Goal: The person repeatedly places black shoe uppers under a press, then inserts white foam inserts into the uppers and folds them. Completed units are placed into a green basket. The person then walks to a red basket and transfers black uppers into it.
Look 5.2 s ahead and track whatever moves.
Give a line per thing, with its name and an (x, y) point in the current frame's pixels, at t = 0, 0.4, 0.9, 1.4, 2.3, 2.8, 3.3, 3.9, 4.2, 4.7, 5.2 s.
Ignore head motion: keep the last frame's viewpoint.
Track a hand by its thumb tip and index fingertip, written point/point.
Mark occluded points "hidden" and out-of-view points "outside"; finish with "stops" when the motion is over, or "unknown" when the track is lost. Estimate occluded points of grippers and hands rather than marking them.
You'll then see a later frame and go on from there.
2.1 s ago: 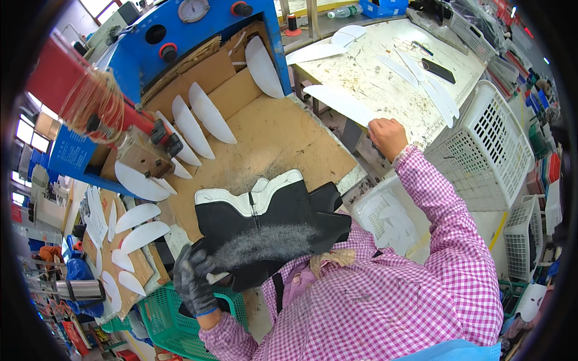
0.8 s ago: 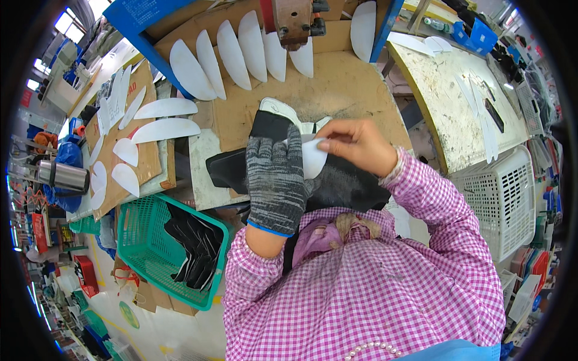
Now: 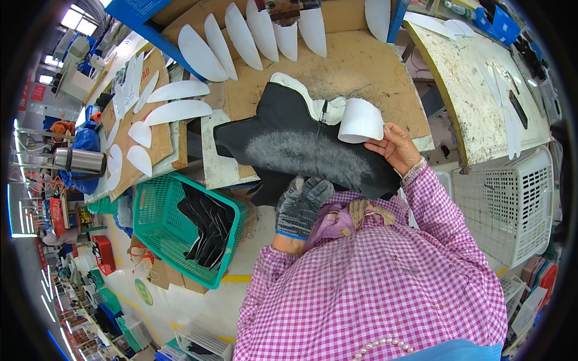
black shoe upper with white trim: (312, 152) (304, 134) (297, 121) (301, 129) (284, 115) (277, 125) (286, 147) (283, 145) (305, 142) (317, 117) (229, 139)
white curved foam insert: (360, 122) (358, 131) (322, 139) (325, 149) (310, 147) (281, 147) (304, 159) (295, 160) (284, 159) (266, 156) (244, 153)
left hand: (297, 186)/(305, 172) (314, 168)/(294, 145) (320, 165)/(304, 143) (322, 182)/(312, 148) (315, 152)/(308, 132) (257, 146)/(251, 139) (280, 166)/(281, 160) (276, 169)/(264, 158) (300, 177)/(289, 143) (328, 157)/(312, 135) (204, 176)/(199, 168)
right hand: (386, 127)/(380, 129) (390, 126)/(387, 124) (361, 151)/(358, 142) (361, 160)/(352, 151) (348, 172)/(315, 145) (368, 140)/(365, 101) (365, 125)/(352, 109) (301, 186)/(286, 158) (306, 194)/(302, 180) (327, 189)/(322, 180) (293, 178)/(280, 152)

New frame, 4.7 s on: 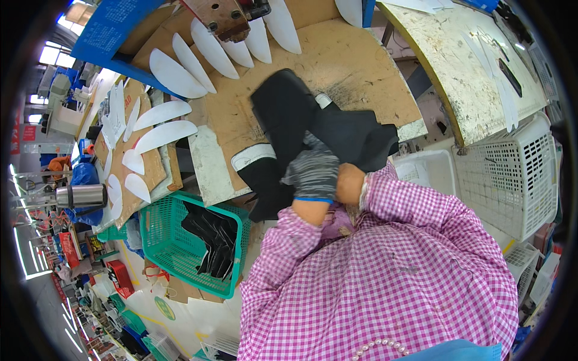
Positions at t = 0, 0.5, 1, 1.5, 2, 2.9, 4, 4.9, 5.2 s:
black shoe upper with white trim: (303, 117) (214, 160) (203, 175) (215, 169) (220, 186) (215, 283) hidden hidden hidden
black shoe upper with white trim: (266, 180) (266, 180) (266, 180) (266, 180) (266, 180) (266, 180) (305, 168) (395, 162) (340, 180)
white curved foam insert: (254, 168) (231, 170) (221, 178) (237, 176) hidden hidden hidden hidden hidden
left hand: (319, 158)/(299, 137) (196, 200)/(191, 191) (193, 215)/(194, 203) (222, 206)/(216, 199) (241, 195)/(218, 189) (187, 312)/(179, 300) (203, 243)/(194, 229) (277, 178)/(246, 147) (258, 179)/(227, 152)
right hand: (323, 188)/(317, 180) (283, 188)/(268, 161) (273, 163)/(246, 152) (242, 172)/(242, 160) (236, 193)/(204, 188) (220, 254)/(195, 275) (276, 160)/(263, 141) (444, 100)/(441, 64) (354, 135)/(336, 93)

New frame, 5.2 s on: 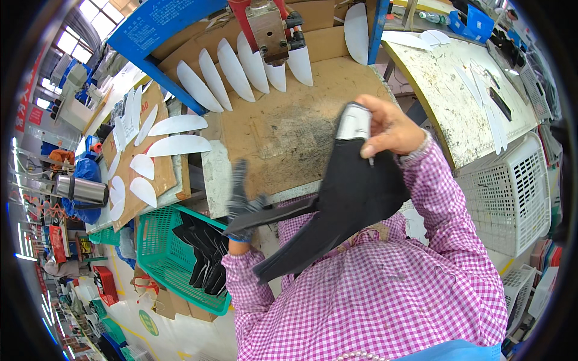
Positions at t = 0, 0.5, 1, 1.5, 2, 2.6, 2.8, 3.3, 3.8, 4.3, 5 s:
black shoe upper with white trim: (348, 190) (295, 183) (263, 140) (242, 120) (325, 96) (314, 96) (276, 110) (233, 105) (317, 95) (303, 98) (317, 148)
left hand: (268, 195)/(241, 166) (256, 205)/(258, 189) (248, 167)/(236, 163) (188, 166)/(191, 157) (242, 114)/(256, 107) (231, 116)/(242, 110) (201, 143)/(210, 135) (160, 157)/(174, 144) (231, 119)/(250, 114) (219, 139)/(225, 129) (201, 201)/(209, 198)
right hand: (360, 153)/(347, 119) (287, 126)/(280, 91) (365, 111)/(352, 113) (335, 77)/(330, 75) (420, 88)/(414, 84) (410, 81)/(404, 76) (375, 82)/(369, 78) (331, 58)/(323, 59) (413, 83)/(407, 78) (401, 77)/(395, 72) (430, 55)/(429, 49)

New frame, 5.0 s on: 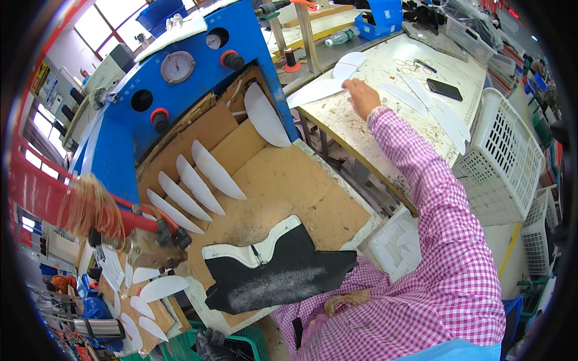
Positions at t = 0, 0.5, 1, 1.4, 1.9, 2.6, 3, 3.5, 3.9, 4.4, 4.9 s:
black shoe upper with white trim: (271, 275) (271, 275) (271, 275) (271, 275) (271, 275) (271, 275) (271, 275) (258, 281) (244, 280) stops
white curved foam insert: (318, 90) (314, 88) (346, 155) (259, 296) (256, 310) (284, 255) (290, 242) (289, 265) (250, 307) (250, 310) (251, 314)
left hand: (201, 328)/(207, 321) (210, 353)/(217, 345) (251, 304)/(230, 271) (252, 330)/(218, 284) (283, 308)/(231, 286) (240, 324)/(240, 313) (282, 311)/(285, 297) (286, 291)/(271, 284) (285, 291)/(270, 285) (286, 289)/(269, 282) (279, 296)/(263, 280)
right hand: (350, 92)/(345, 86) (348, 82)/(343, 79) (404, 133)/(401, 131) (314, 248)/(311, 245) (278, 294)/(267, 278) (308, 231)/(307, 234) (320, 226)/(313, 230) (314, 241)/(313, 241) (290, 290)/(288, 284) (290, 296)/(284, 290) (286, 300)/(264, 300)

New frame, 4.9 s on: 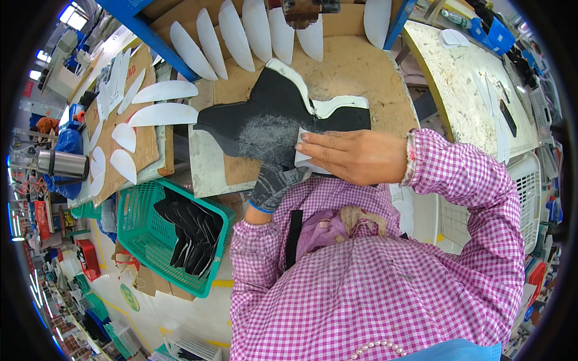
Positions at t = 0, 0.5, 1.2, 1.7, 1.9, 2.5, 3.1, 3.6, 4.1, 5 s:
black shoe upper with white trim: (289, 126) (281, 120) (299, 127) (291, 138) (289, 144) (285, 142) (328, 131) (241, 127) (225, 137) (230, 140)
white curved foam insert: (307, 153) (301, 151) (294, 149) (292, 157) (301, 161) (290, 163) (275, 150) (259, 138) (233, 155) (257, 150)
left hand: (304, 171)/(295, 145) (305, 148)/(298, 129) (276, 140)/(265, 130) (269, 158)/(264, 153) (277, 163)/(275, 158) (266, 164)/(260, 159) (326, 166)/(315, 146) (217, 151)/(212, 145) (192, 179)/(199, 167) (232, 175)/(224, 165)
right hand: (334, 166)/(312, 154) (305, 161)/(278, 146) (368, 169)/(370, 138) (365, 150)/(356, 134) (365, 144)/(353, 130) (296, 190)/(284, 158) (328, 203)/(323, 195) (338, 181)/(333, 162) (290, 160)/(259, 126) (271, 148)/(269, 131)

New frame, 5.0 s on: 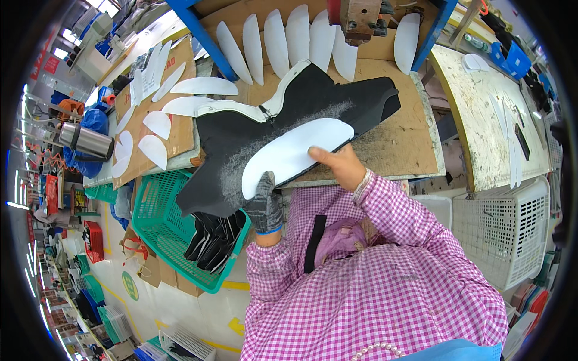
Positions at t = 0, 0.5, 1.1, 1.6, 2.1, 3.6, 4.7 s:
black shoe upper with white trim: (275, 135) (271, 171) (253, 140) (232, 281) (159, 217) hidden hidden
white curved foam insert: (294, 151) (286, 155) (277, 161) hidden hidden hidden hidden
left hand: (267, 172)/(259, 162) (282, 174)/(267, 158) (225, 236)/(218, 219) (186, 296)/(182, 270) (177, 241)/(174, 235) (188, 259)/(187, 257) (288, 353)/(288, 352)
right hand: (308, 150)/(306, 135) (294, 171)/(277, 146) (288, 149)/(283, 136) (233, 245)/(207, 269) (304, 208)/(279, 205) (296, 180)/(284, 173) (215, 250)/(213, 244)

